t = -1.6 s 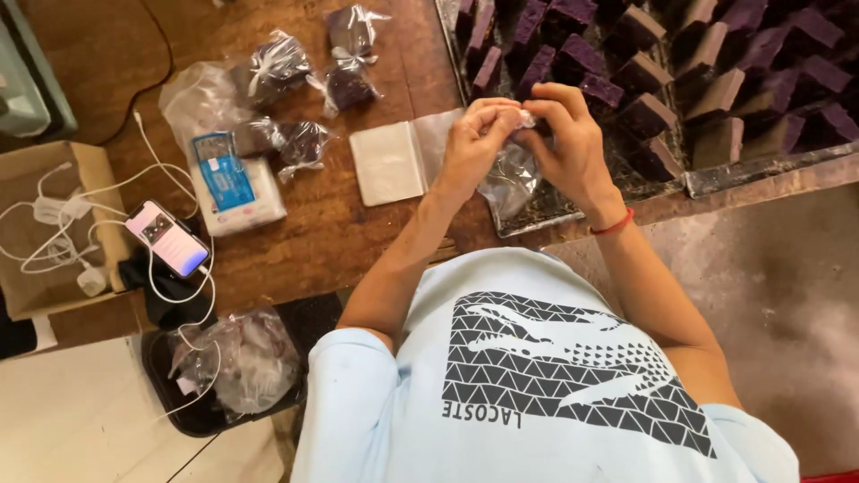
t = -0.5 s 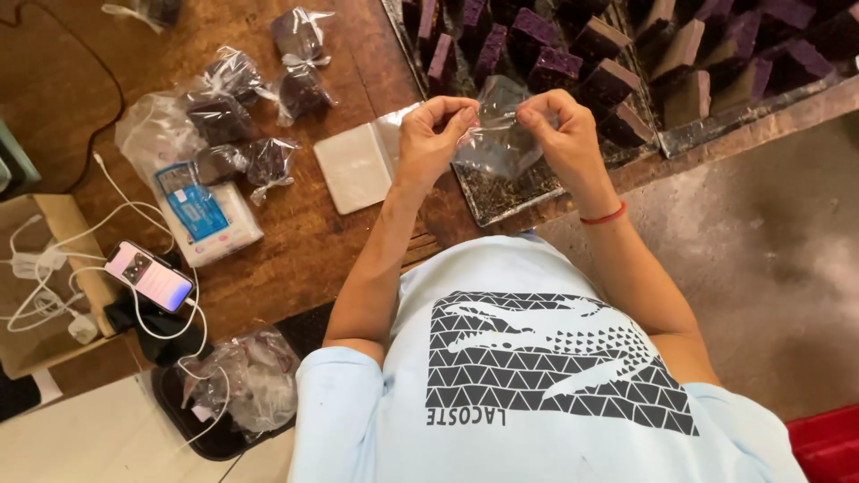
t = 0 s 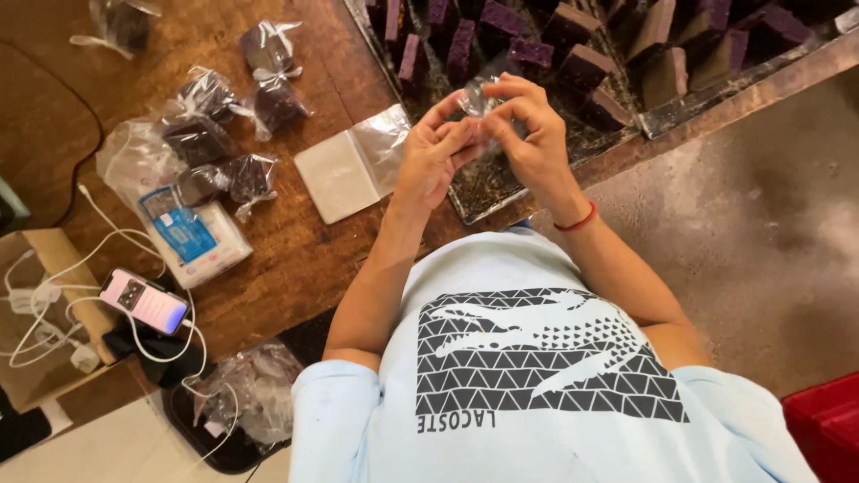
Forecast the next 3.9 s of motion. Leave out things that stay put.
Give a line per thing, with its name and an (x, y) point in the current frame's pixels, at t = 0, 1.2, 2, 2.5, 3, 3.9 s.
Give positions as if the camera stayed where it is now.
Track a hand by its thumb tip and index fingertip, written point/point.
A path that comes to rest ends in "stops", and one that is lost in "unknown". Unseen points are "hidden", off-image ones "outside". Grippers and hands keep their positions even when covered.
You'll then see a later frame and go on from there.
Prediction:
purple cake slice: (607, 110) (489, 111) (505, 116) (448, 107) (508, 67) (453, 131)
clear plastic bag: (481, 114) (496, 156) (505, 131) (451, 103) (491, 99) (453, 125)
left hand: (462, 123)/(463, 94) (478, 125)/(475, 67) (500, 133)/(505, 84) (432, 118)/(428, 71) (456, 127)/(460, 122) (458, 120)/(454, 113)
right hand: (488, 123)/(491, 124) (504, 128)/(511, 107) (512, 123)/(534, 111) (475, 129)/(474, 121) (521, 120)/(519, 122) (471, 117)/(470, 115)

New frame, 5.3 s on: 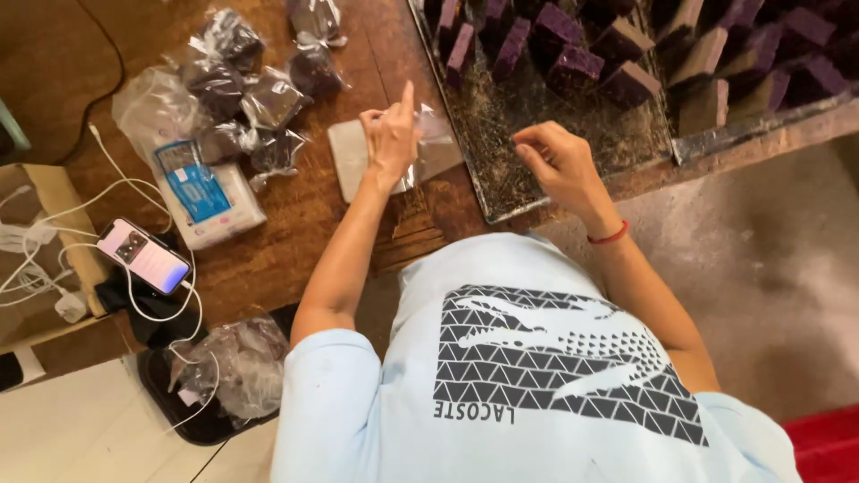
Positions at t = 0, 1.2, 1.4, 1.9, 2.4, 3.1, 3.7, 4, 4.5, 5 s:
purple cake slice: (629, 85) (629, 85) (629, 85) (629, 85) (629, 85) (629, 85) (629, 85) (619, 77) (544, 72) (550, 93)
clear plastic bag: hidden (491, 150) (501, 152) (533, 137) (536, 113) (532, 145) (510, 124) (511, 98) (535, 84) (548, 96)
clear plastic bag: hidden hidden hidden (556, 180) (645, 98) (549, 214) (579, 172) (621, 156) (545, 170) (563, 169)
clear plastic bag: hidden hidden hidden (455, 160) (422, 163) (485, 197) (481, 188) (479, 184) (476, 178) (466, 175)
stack of plastic bags: (357, 157) (414, 126) stops
left hand: (417, 123)/(408, 80) (478, 89)/(472, 75) (491, 92)/(488, 87) (497, 82)/(495, 59) (460, 74)/(461, 78) (530, 144)/(531, 146) (474, 107)/(496, 100) (479, 108)/(495, 75) (521, 102)/(535, 34) (537, 111)/(551, 61)
right hand: (519, 150)/(517, 140) (513, 97)/(503, 101) (543, 78)/(530, 90) (562, 77)/(557, 84) (701, 68)/(691, 94) (543, 147)/(540, 148) (590, 101)/(598, 99) (623, 77)/(631, 70) (557, 106)/(567, 92) (560, 116)/(568, 116)

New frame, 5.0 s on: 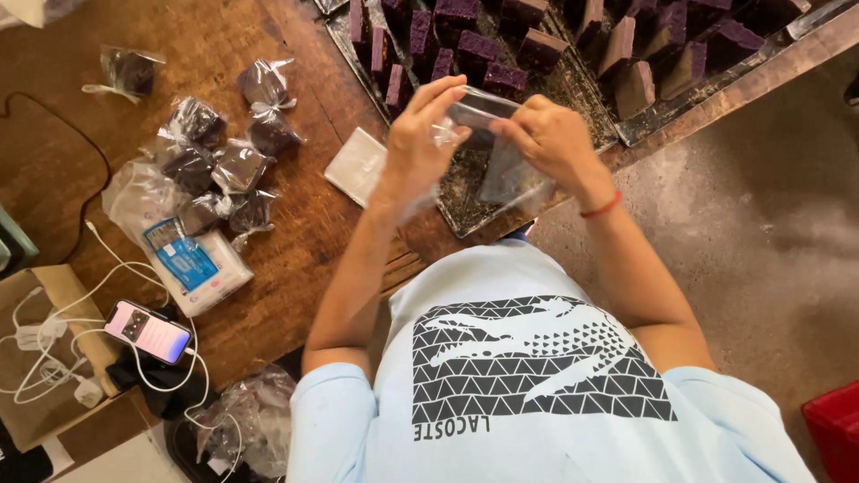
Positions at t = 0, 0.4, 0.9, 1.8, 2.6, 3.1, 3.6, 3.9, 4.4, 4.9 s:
purple cake slice: (479, 113) (486, 150) (466, 125) (467, 146) (287, 142) (285, 180) stops
purple cake slice: (505, 81) (505, 81) (505, 81) (505, 81) (505, 81) (505, 81) (505, 81) (502, 79) (451, 106) (451, 116)
clear plastic bag: (479, 115) (486, 138) (466, 117) (465, 141) (288, 142) (285, 180) stops
clear plastic bag: (513, 177) (539, 172) (526, 166) (505, 182) (464, 160) (464, 141) (460, 153) (438, 126) (441, 137) (448, 138)
clear plastic bag: (419, 201) (363, 151) hidden hidden (300, 204) (432, 205) (433, 217) (415, 192) (436, 206) (441, 203)
left hand: (470, 131)/(469, 85) (453, 105)/(453, 107) (446, 94)/(449, 94) (444, 123)/(450, 119) (274, 133)/(264, 121) (448, 140)/(453, 138) (429, 165)/(430, 161) (418, 151)/(429, 132) (444, 134)/(435, 86) (441, 157)/(440, 90)
right hand: (496, 130)/(506, 129) (509, 106)/(512, 114) (494, 119)/(492, 112) (464, 124)/(460, 120) (483, 96)/(470, 98) (477, 105)/(490, 81) (478, 126)/(485, 123) (506, 88)/(510, 56) (460, 130)/(467, 97) (459, 133)/(450, 112)

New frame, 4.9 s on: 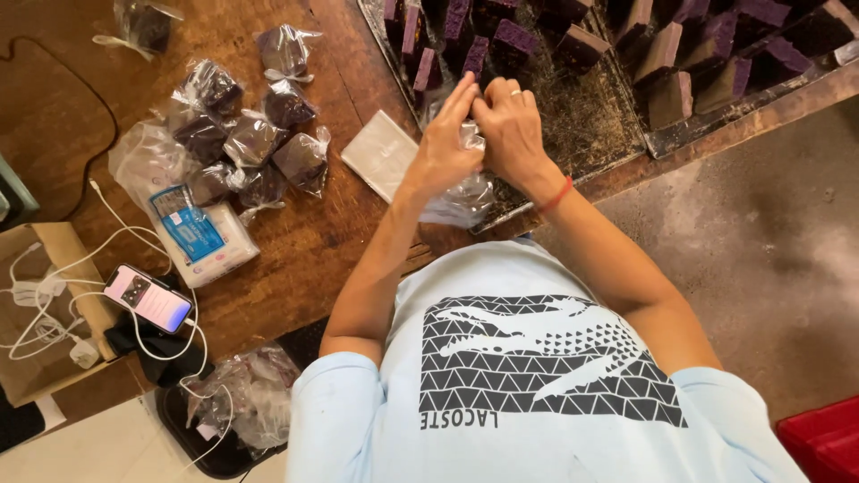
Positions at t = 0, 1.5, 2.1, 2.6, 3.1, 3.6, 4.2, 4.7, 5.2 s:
purple cake slice: (481, 110) (491, 130) (423, 156) (404, 271) hidden hidden hidden hidden hidden
clear plastic bag: (472, 131) (484, 125) (424, 139) (401, 245) hidden hidden hidden hidden hidden
clear plastic bag: (459, 199) (448, 197) (443, 206) (449, 293) (502, 417) (554, 414) hidden hidden hidden
left hand: (464, 151)/(470, 81) (476, 110)/(481, 113) (408, 124)/(410, 122) (386, 288)/(383, 287) (463, 439)/(461, 431) (532, 450)/(536, 440) (484, 478)/(494, 470) (526, 471)/(531, 463) (584, 429)/(588, 421)
right hand: (484, 127)/(478, 105) (500, 98)/(485, 92) (420, 130)/(407, 120) (393, 200)/(402, 204) (369, 402)/(353, 409) outside outside outside outside

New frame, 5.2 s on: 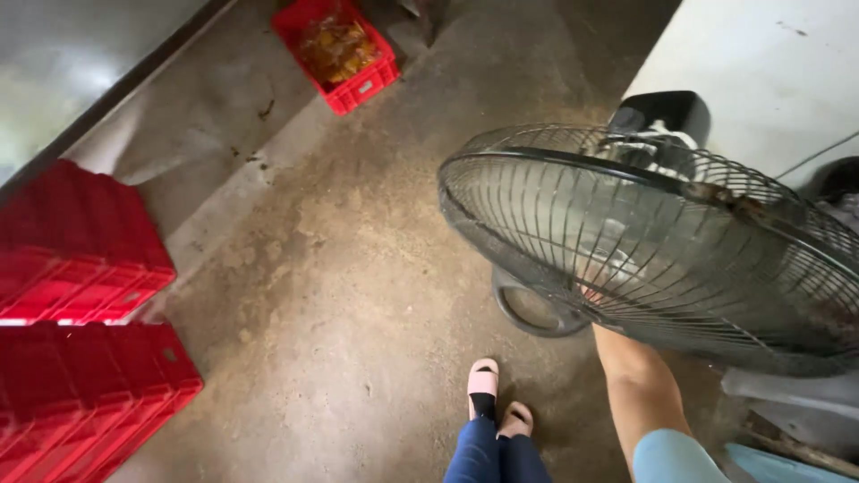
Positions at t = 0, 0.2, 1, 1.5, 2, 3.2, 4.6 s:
black pedestal fan: (651, 248) (644, 267) (625, 275) (615, 312) stops
left hand: (456, 402)/(449, 405) (426, 450)/(419, 453) outside (419, 432)/(414, 433) (599, 449)/(599, 434) outside outside
right hand: (599, 233)/(600, 231) (602, 251)/(603, 248) (569, 288)/(571, 282) (535, 361)/(534, 347) outside/(549, 457) outside outside

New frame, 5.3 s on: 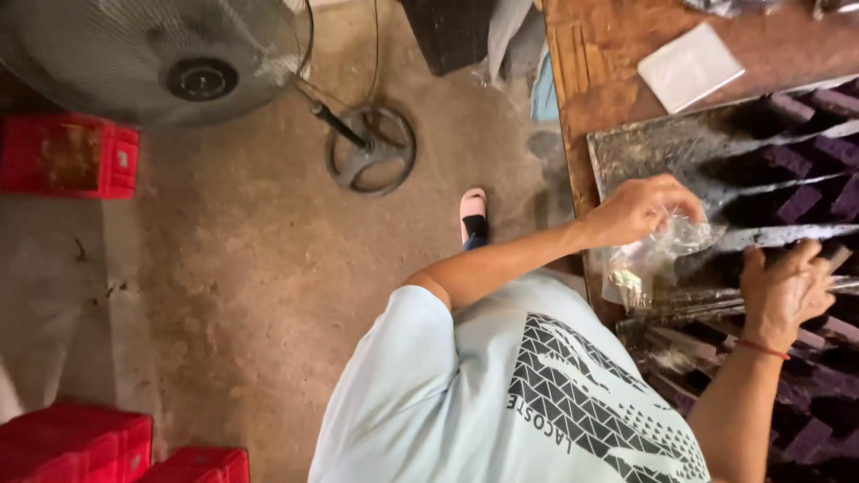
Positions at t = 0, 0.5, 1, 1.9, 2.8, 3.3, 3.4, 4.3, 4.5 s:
purple cake slice: (819, 264) (700, 137) (677, 173) (685, 218) (666, 168) (655, 181) (652, 184) (630, 208) hidden
clear plastic bag: (664, 248) (637, 170) (659, 179) (679, 194) (676, 161) (715, 133) (726, 133) (639, 204) (631, 162)
left hand: (660, 219)/(689, 219) (644, 162)/(672, 121) (636, 182)/(695, 140) (642, 155)/(652, 146) (677, 135)/(682, 138) (676, 125)/(673, 120) (666, 152)/(662, 147) (644, 178)/(669, 171) (647, 158)/(651, 156)
right hand: (755, 249)/(805, 248) (709, 153)/(748, 140) (673, 174)/(696, 158) (703, 177)/(702, 182) (696, 183)/(703, 188) (756, 162)/(745, 167) (789, 193)/(774, 197) (663, 174)/(651, 162) (648, 183)/(650, 162)

